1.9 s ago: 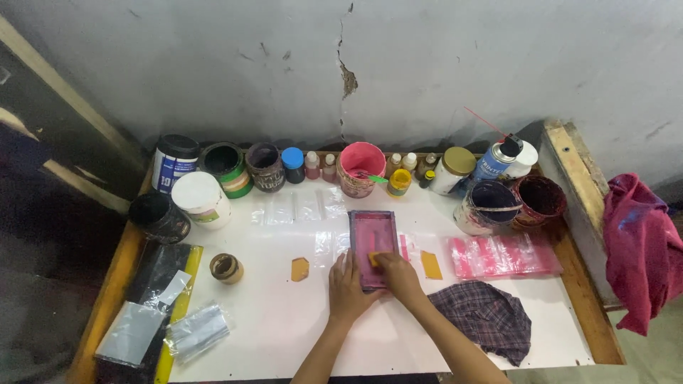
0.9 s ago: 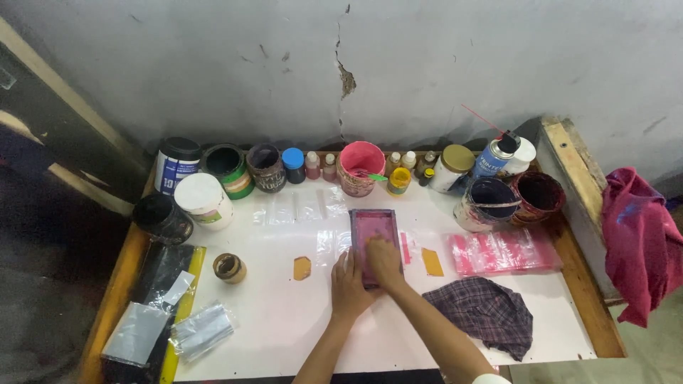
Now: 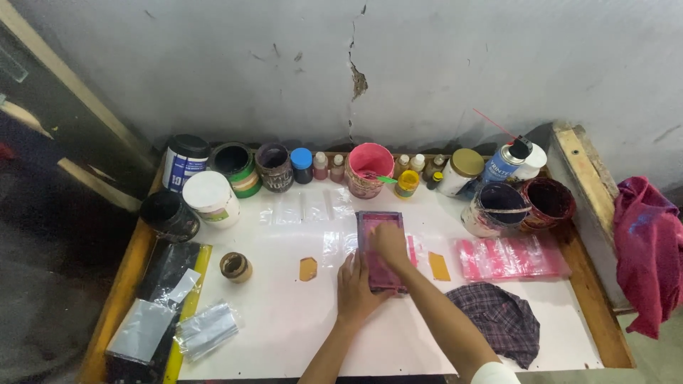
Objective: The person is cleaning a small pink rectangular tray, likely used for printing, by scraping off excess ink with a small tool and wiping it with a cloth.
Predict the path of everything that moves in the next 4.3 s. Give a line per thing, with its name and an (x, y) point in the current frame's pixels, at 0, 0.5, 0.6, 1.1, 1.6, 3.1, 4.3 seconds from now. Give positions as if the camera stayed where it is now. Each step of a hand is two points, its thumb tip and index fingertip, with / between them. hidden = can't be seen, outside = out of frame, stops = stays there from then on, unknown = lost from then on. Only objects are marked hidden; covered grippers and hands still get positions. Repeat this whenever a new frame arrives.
small yellow squeegee: (375, 230) (375, 222) (379, 219) (377, 245) (376, 264) (373, 234) (380, 231)
left hand: (397, 291)/(364, 250) (397, 293)/(364, 250) (396, 293)/(364, 251) (397, 292)/(365, 251) (393, 292)/(365, 252) (365, 249)/(365, 229) (363, 248)/(364, 231)
right hand: (374, 230)/(379, 244) (372, 221)/(378, 230) (377, 222)/(378, 223) (382, 253)/(376, 244) (384, 275)/(379, 264) (383, 239)/(371, 235) (386, 236)/(380, 232)

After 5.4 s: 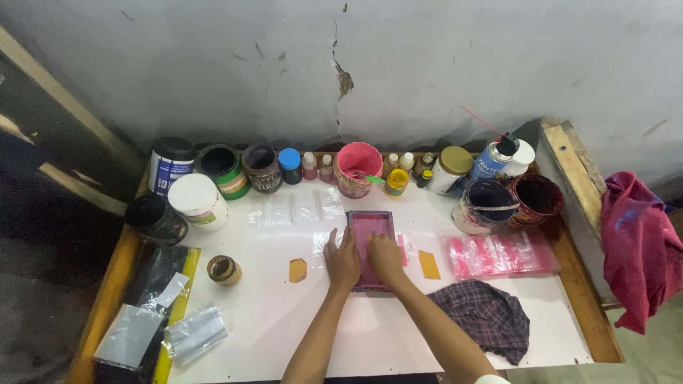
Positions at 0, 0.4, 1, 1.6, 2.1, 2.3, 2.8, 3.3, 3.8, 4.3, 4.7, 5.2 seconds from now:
small yellow squeegee: (375, 236) (375, 230) (367, 223) (370, 262) (370, 231) (368, 224) (370, 258) (372, 245) (368, 241) (368, 272) (364, 231) (363, 244)
right hand: (371, 243)/(374, 245) (372, 232)/(377, 239) (370, 225)/(367, 226) (376, 269)/(367, 263) (377, 239)/(371, 237) (372, 230)/(365, 228) (377, 263)/(369, 258) (380, 247)/(372, 250) (375, 246)/(366, 242) (380, 276)/(369, 273) (372, 234)/(363, 233) (369, 249)/(361, 246)

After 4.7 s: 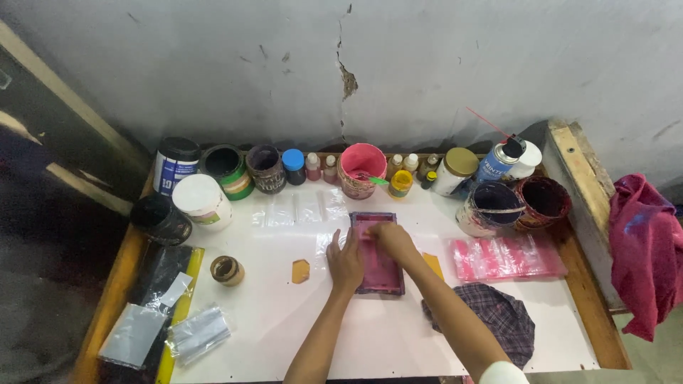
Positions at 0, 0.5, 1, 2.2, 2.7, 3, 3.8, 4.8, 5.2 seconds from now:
small yellow squeegee: (367, 234) (366, 246) (371, 278) (374, 278) (372, 242) (374, 237) (371, 233) (373, 225) (373, 260)
right hand: (376, 237)/(366, 236) (373, 252)/(365, 248) (377, 286)/(371, 284) (380, 284)/(374, 281) (368, 250)/(372, 245) (373, 240)/(375, 244) (377, 238)/(369, 232) (381, 230)/(369, 225) (381, 267)/(371, 261)

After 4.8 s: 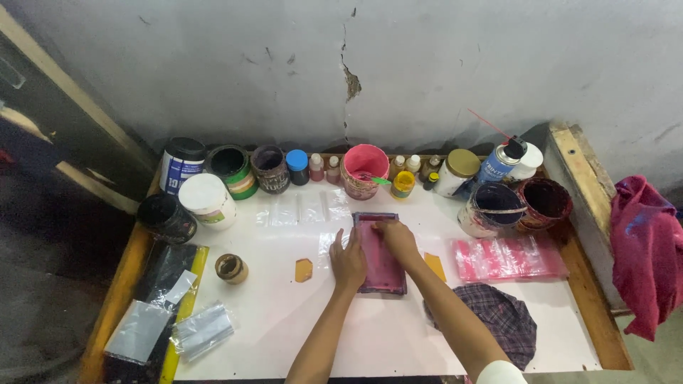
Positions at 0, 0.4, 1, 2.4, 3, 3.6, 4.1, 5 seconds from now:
small yellow squeegee: (376, 226) (375, 261) (376, 264) (374, 244) (378, 258) (379, 242) (372, 246) (370, 239)
left hand: (359, 248)/(360, 230) (360, 249)/(359, 230) (387, 294)/(359, 248) (392, 291)/(359, 247) stops
right hand: (384, 231)/(372, 226) (384, 268)/(373, 262) (386, 278)/(374, 265) (386, 251)/(373, 245) (385, 269)/(379, 261) (378, 240)/(390, 257) (372, 244)/(377, 259) (376, 243)/(369, 240)

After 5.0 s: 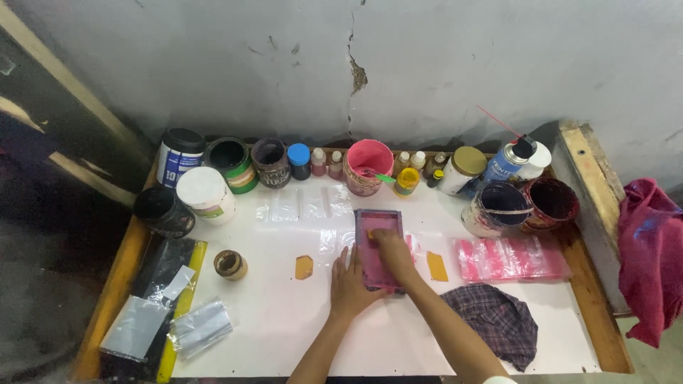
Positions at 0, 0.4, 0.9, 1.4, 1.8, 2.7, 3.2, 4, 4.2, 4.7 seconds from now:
small yellow squeegee: (371, 236) (373, 259) (371, 278) (380, 284) (379, 284) (379, 284) (368, 281) (365, 287) (377, 284) (379, 281)
pink rectangular printing tray: (381, 250) (381, 250) (381, 250) (381, 250) (381, 250) (383, 249) (372, 244) (366, 251) (377, 249) (377, 246)
clear plastic strip with pink print: (413, 247) (413, 247) (413, 247) (413, 247) (413, 247) (413, 247) (413, 247) (428, 244) stops
left hand: (394, 290)/(359, 245) (390, 290)/(360, 245) (386, 289)/(358, 245) (391, 310)/(359, 248) (364, 259)/(358, 251) (366, 255)/(362, 246) (353, 254)/(348, 246) (349, 259)/(344, 249) (361, 256)/(355, 248) (363, 254)/(355, 243)
right hand: (377, 240)/(370, 237) (380, 272)/(372, 259) (379, 288)/(373, 285) (373, 294)/(377, 273) (425, 257)/(426, 246) (424, 263)/(421, 252) (425, 261)/(425, 253) (444, 250)/(444, 243) (449, 250)/(449, 241) (402, 270)/(403, 261)

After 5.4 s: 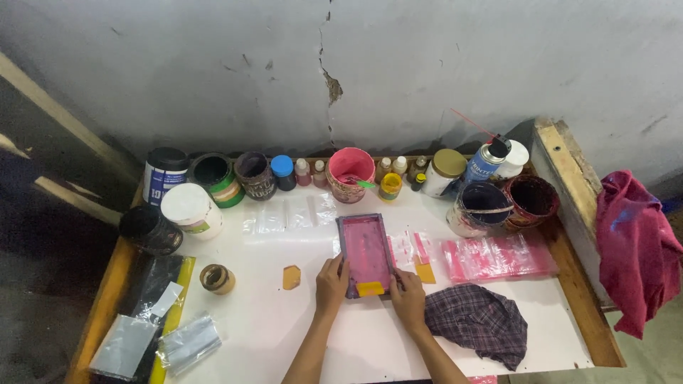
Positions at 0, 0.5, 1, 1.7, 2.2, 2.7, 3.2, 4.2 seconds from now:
small yellow squeegee: (370, 288) (370, 288) (369, 288) (363, 289) (366, 284) (365, 265) (357, 248) (354, 240)
left hand: (350, 264)/(344, 253) (341, 265)/(340, 254) (345, 262)/(339, 249) (376, 301)/(346, 251) stops
right hand: (392, 279)/(394, 267) (391, 279)/(396, 268) (391, 279)/(395, 267) (370, 297)/(363, 286) (370, 287)/(366, 285) (372, 266)/(368, 265) (362, 253)/(358, 251) (365, 246)/(354, 247)

